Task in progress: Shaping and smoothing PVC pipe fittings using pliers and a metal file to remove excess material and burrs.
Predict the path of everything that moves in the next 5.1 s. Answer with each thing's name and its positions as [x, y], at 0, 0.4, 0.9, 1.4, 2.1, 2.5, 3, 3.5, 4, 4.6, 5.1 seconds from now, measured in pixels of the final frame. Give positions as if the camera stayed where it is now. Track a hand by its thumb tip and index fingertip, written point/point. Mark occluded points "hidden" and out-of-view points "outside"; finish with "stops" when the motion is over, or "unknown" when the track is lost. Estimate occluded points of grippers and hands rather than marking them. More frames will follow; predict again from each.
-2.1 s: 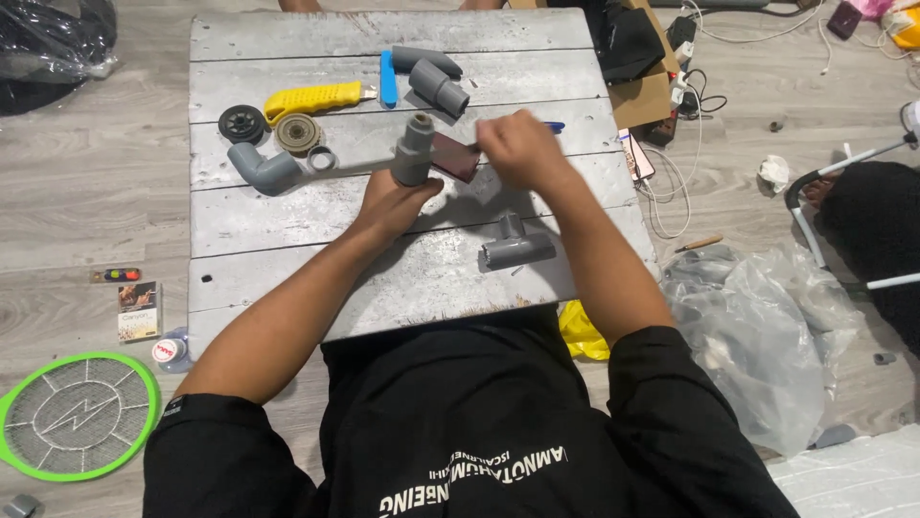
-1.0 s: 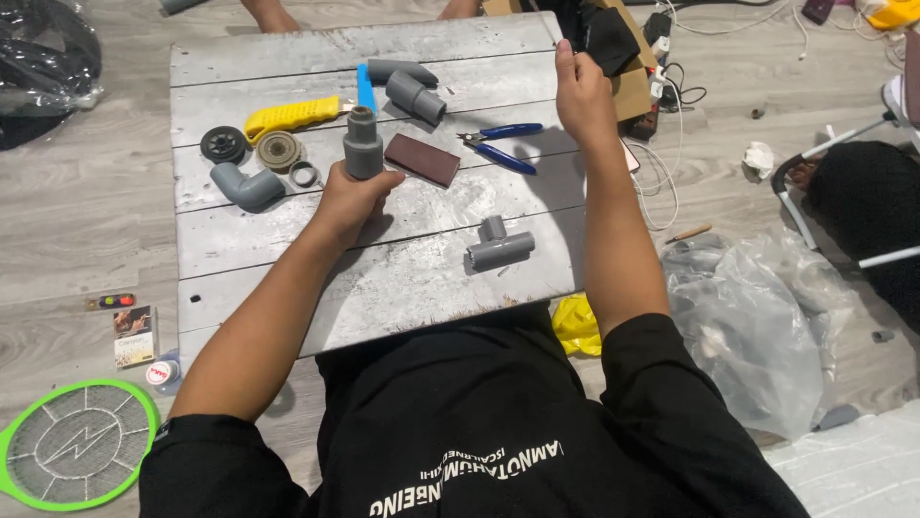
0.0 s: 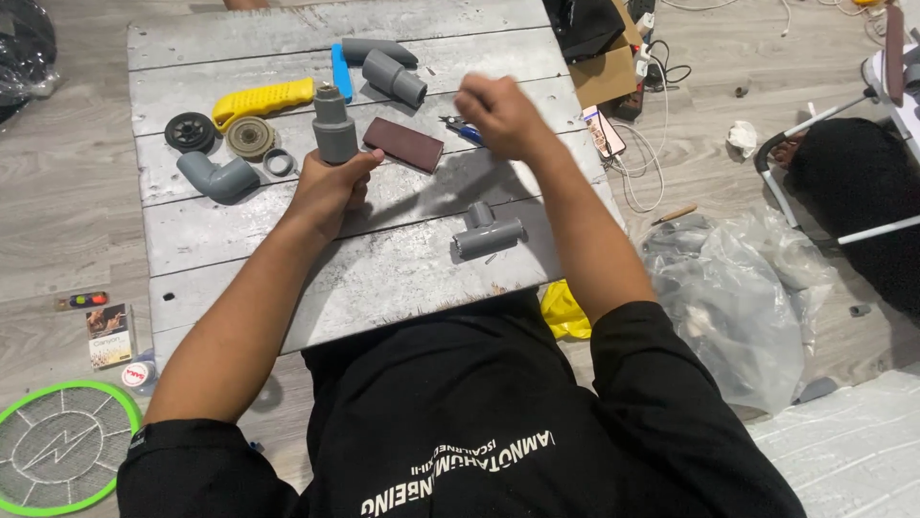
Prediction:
gray PVC pipe with stepped reducer fitting: [335, 137] [339, 137] [338, 136] [345, 144] [343, 145] [346, 145] [344, 142] [356, 149] stops
long flat metal file with black handle: [410, 98] [396, 106] [390, 116] [373, 130] [366, 132] [360, 134] [358, 132] [359, 143] [359, 142] [356, 142] [354, 136]
left hand: [376, 155]/[364, 166] [373, 161]/[365, 166] [375, 160]/[366, 167] [381, 165]/[373, 168] [380, 167]/[375, 168] [381, 168]/[376, 169] [381, 165]/[373, 165] [388, 170]/[386, 166] [389, 170]/[384, 170] [386, 171]/[385, 170] [394, 165]/[378, 178]
right hand: [455, 98]/[468, 118] [449, 108]/[466, 124] [442, 115]/[455, 128] [427, 130]/[442, 147] [424, 134]/[441, 155] [423, 137]/[438, 154] [424, 135]/[438, 146] [427, 135]/[438, 143] [428, 136]/[439, 144] [424, 138]/[437, 149] [419, 127]/[436, 147]

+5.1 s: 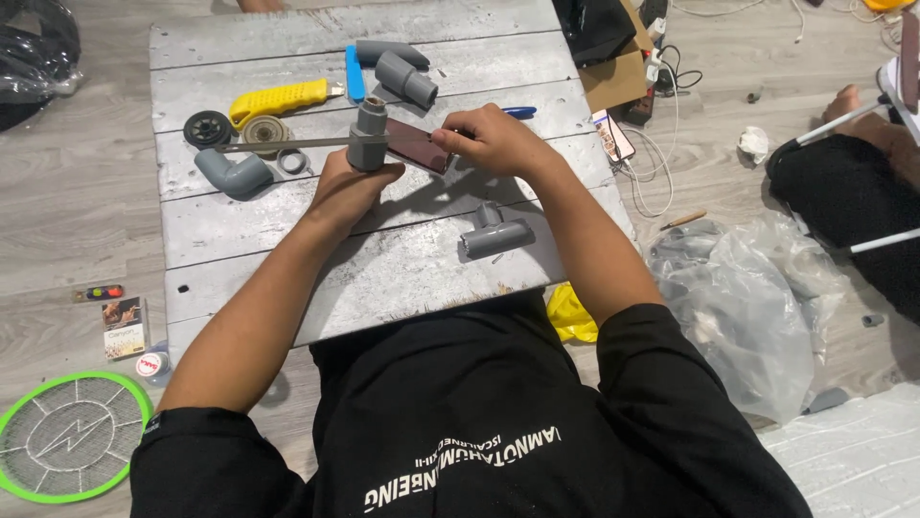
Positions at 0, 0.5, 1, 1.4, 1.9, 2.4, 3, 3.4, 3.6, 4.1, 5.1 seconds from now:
left hand: [406, 168]/[389, 180] [404, 166]/[389, 180] [406, 168]/[390, 183] [403, 168]/[390, 180] [404, 167]/[391, 179] [401, 170]/[392, 175] [406, 148]/[383, 175] [402, 151]/[382, 174] [405, 156]/[385, 174] [410, 170]/[390, 178] [401, 170]/[384, 187]
right hand: [431, 132]/[446, 151] [431, 126]/[446, 145] [431, 128]/[446, 146] [431, 127]/[447, 148] [432, 127]/[447, 150] [432, 122]/[447, 149] [438, 113]/[451, 135] [439, 113]/[453, 131] [430, 138]/[437, 124] [440, 141]/[436, 127] [441, 114]/[462, 130]

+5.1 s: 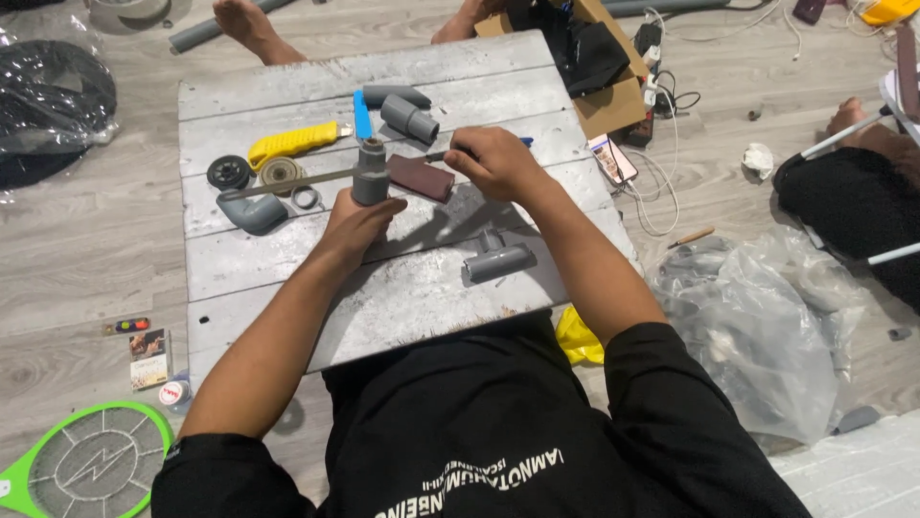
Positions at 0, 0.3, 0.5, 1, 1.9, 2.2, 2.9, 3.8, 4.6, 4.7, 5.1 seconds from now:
left hand: [406, 199]/[391, 215] [407, 199]/[391, 217] [408, 200]/[392, 217] [411, 204]/[394, 219] [412, 205]/[394, 220] [415, 208]/[395, 223] stops
right hand: [440, 147]/[462, 161] [435, 155]/[460, 158] [434, 158]/[459, 161] stops

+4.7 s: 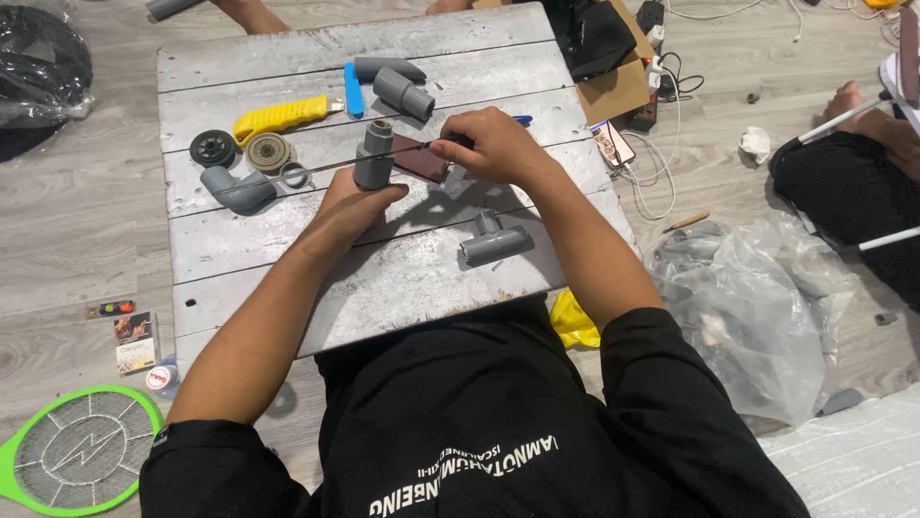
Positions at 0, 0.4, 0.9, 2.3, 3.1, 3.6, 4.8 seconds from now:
gray PVC pipe with stepped reducer fitting: [372, 167] [372, 167] [371, 166] [352, 161] [367, 168] [354, 162] [347, 161]
long flat metal file with black handle: [369, 157] [368, 158] [369, 157] [388, 154] [384, 163] [387, 153] [382, 153]
left hand: [410, 196]/[394, 204] [408, 196]/[393, 205] [406, 193]/[391, 205] [390, 176]/[380, 173] [399, 182]/[390, 170] [395, 175]/[386, 172] [386, 167]/[376, 160]
right hand: [427, 143]/[447, 150] [426, 143]/[446, 151] [426, 144]/[446, 153] [449, 113]/[478, 153] [446, 119]/[465, 145] [455, 113]/[474, 138] [448, 118]/[470, 149]

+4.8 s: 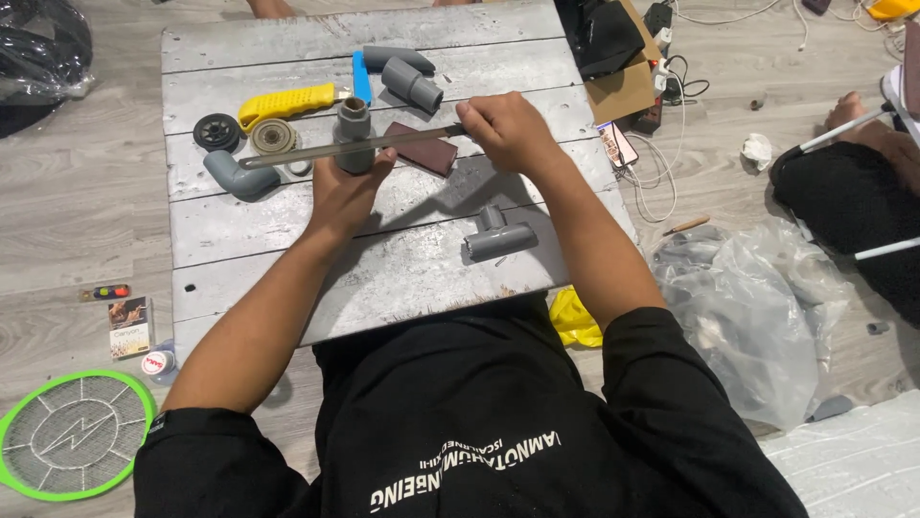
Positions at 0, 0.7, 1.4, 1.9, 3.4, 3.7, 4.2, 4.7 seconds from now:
gray PVC pipe with stepped reducer fitting: [354, 148] [386, 169] [352, 162] [360, 163] [365, 165] stops
long flat metal file with black handle: [390, 141] [386, 179] [387, 156] [394, 155] [395, 160] [393, 159] [394, 159] [388, 165]
left hand: [394, 155]/[383, 148] [414, 182]/[407, 171] [399, 170]/[391, 166] stops

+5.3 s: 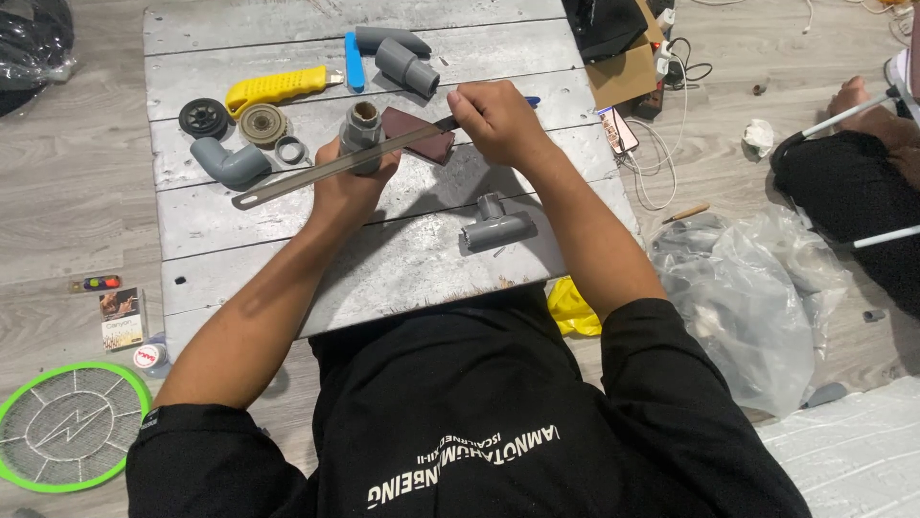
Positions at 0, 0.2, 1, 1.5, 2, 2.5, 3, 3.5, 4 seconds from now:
right hand: [454, 100]/[474, 127] [453, 101]/[474, 128] [450, 105]/[467, 135] [452, 104]/[473, 133] [449, 104]/[472, 135] [448, 105]/[469, 136] [451, 100]/[467, 129] [468, 86]/[480, 118] [468, 86]/[484, 120]

